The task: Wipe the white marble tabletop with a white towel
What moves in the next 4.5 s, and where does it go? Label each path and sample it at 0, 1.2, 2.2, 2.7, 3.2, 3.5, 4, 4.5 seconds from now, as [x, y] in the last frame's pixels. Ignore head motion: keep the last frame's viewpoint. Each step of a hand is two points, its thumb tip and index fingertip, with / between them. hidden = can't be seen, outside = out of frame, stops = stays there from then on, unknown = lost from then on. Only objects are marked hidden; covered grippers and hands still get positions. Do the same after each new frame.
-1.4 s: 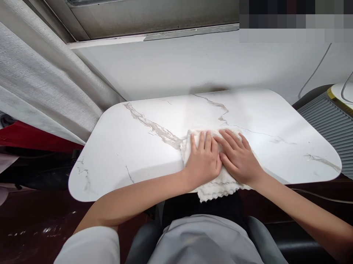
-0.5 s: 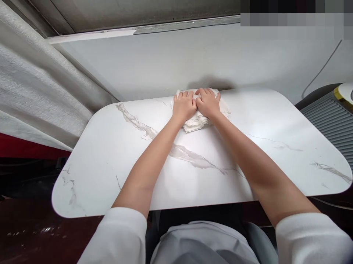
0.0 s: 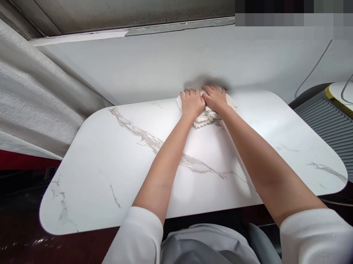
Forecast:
white towel: [205, 107] [240, 166] [249, 144] [235, 112] [235, 105] [243, 105] [263, 112] [290, 138]
left hand: [200, 96]/[198, 94] [239, 157]/[233, 137] [250, 136]/[246, 121] [234, 102]/[229, 97] [235, 94]/[231, 90] [244, 95]/[237, 90] [264, 103]/[252, 95] [293, 130]/[276, 115]
right hand: [205, 94]/[200, 90] [242, 150]/[230, 134] [253, 128]/[239, 119] [238, 98]/[229, 94] [239, 88]/[233, 87] [245, 89]/[240, 86] [263, 97]/[258, 91] [291, 120]/[282, 111]

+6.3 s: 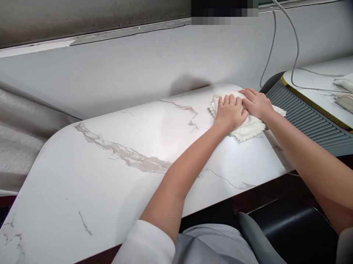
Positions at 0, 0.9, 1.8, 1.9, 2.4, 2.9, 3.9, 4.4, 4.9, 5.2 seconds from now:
white towel: [245, 115] [220, 100] [223, 122] [228, 129] [238, 166] [212, 174] [187, 111] [178, 109] [175, 115] [177, 129]
left hand: [244, 109]/[238, 101] [219, 92]/[216, 88] [221, 115]/[216, 104] [226, 122]/[220, 110] [241, 164]/[230, 141] [216, 171]/[209, 148] [181, 100]/[183, 95] [172, 98]/[175, 94] [169, 106]/[169, 99] [173, 121]/[171, 112]
right hand: [242, 99]/[237, 93] [218, 84]/[216, 81] [219, 105]/[219, 97] [224, 112]/[223, 104] [236, 148]/[231, 132] [214, 156]/[202, 145] [188, 96]/[186, 93] [179, 94]/[180, 91] [176, 102]/[174, 96] [179, 116]/[177, 106]

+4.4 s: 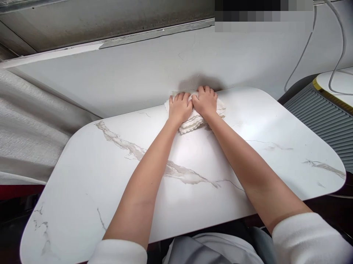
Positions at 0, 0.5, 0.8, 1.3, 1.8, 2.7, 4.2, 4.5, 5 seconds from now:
white towel: [194, 111] [190, 118] [193, 132] [197, 186] [174, 197] [164, 120] [136, 163] [132, 203] [108, 233]
left hand: [188, 100]/[191, 96] [185, 108]/[185, 101] [189, 124]/[188, 114] [196, 177]/[195, 155] [170, 184]/[173, 162] [160, 113]/[164, 105] [130, 156]/[137, 142] [126, 193]/[133, 173] [102, 219]/[110, 194]
right hand: [196, 95]/[196, 93] [192, 104]/[190, 97] [196, 119]/[193, 108] [199, 180]/[196, 154] [173, 188]/[169, 162] [163, 113]/[166, 100] [135, 158]/[138, 140] [128, 207]/[128, 177] [98, 249]/[96, 211]

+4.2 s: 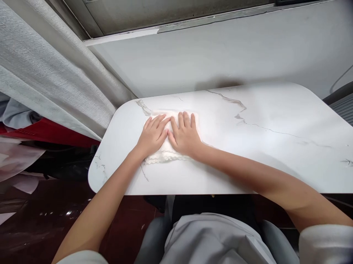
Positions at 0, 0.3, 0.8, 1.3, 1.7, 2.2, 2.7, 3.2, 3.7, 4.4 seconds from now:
white towel: [169, 136] [167, 164] [149, 179] [152, 135] [156, 115] [151, 108] [140, 109] [130, 119] [126, 137] [116, 174]
left hand: [166, 129]/[171, 120] [163, 155]/[168, 142] [144, 170]/[151, 154] [149, 126]/[153, 119] [152, 107]/[156, 101] [149, 99]/[152, 93] [137, 101]/[141, 95] [126, 111]/[130, 105] [123, 130]/[128, 120] [109, 164]/[116, 149]
right hand: [169, 131]/[172, 117] [165, 165]/[165, 143] [145, 187]/[143, 162] [152, 135]/[147, 128] [162, 108]/[162, 100] [157, 99]/[158, 93] [144, 102]/[146, 94] [133, 115]/[136, 104] [129, 136]/[133, 120] [113, 178]/[120, 152]

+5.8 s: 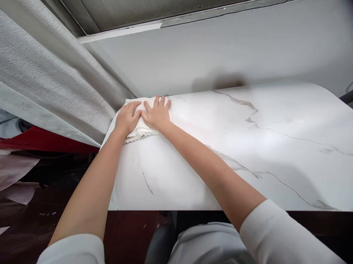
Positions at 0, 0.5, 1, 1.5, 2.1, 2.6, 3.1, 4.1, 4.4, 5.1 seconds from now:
white towel: [143, 120] [159, 107] [165, 116] [165, 171] [189, 185] [183, 129] [192, 108] [222, 133] [230, 159] [273, 177]
left hand: [139, 110]/[142, 103] [156, 97]/[157, 92] [163, 107]/[164, 99] [160, 162]/[159, 143] [186, 174]/[182, 154] [179, 119]/[176, 110] [190, 99]/[188, 92] [221, 124]/[215, 110] [232, 152]/[224, 131] [285, 179]/[282, 147]
right hand: [141, 111]/[147, 103] [160, 98]/[165, 91] [167, 110]/[172, 99] [163, 166]/[165, 145] [190, 181]/[188, 156] [185, 120]/[182, 110] [194, 100]/[193, 92] [226, 124]/[221, 111] [236, 151]/[228, 132] [279, 167]/[259, 145]

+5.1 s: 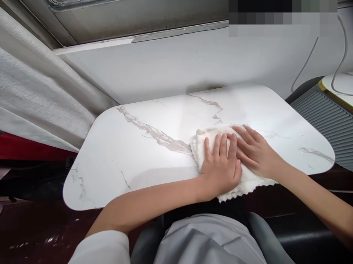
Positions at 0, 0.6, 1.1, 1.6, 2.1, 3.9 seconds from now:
white towel: [232, 161] [211, 110] [219, 101] [237, 106] [255, 141] [264, 104]
left hand: [239, 161]/[236, 136] [205, 103]/[202, 94] [216, 93]/[212, 88] [237, 100]/[230, 91] [258, 137]/[251, 118] [266, 97]/[263, 89]
right hand: [236, 153]/[222, 137] [212, 101]/[207, 94] [221, 90]/[217, 85] [241, 96]/[236, 90] [256, 129]/[248, 117] unknown

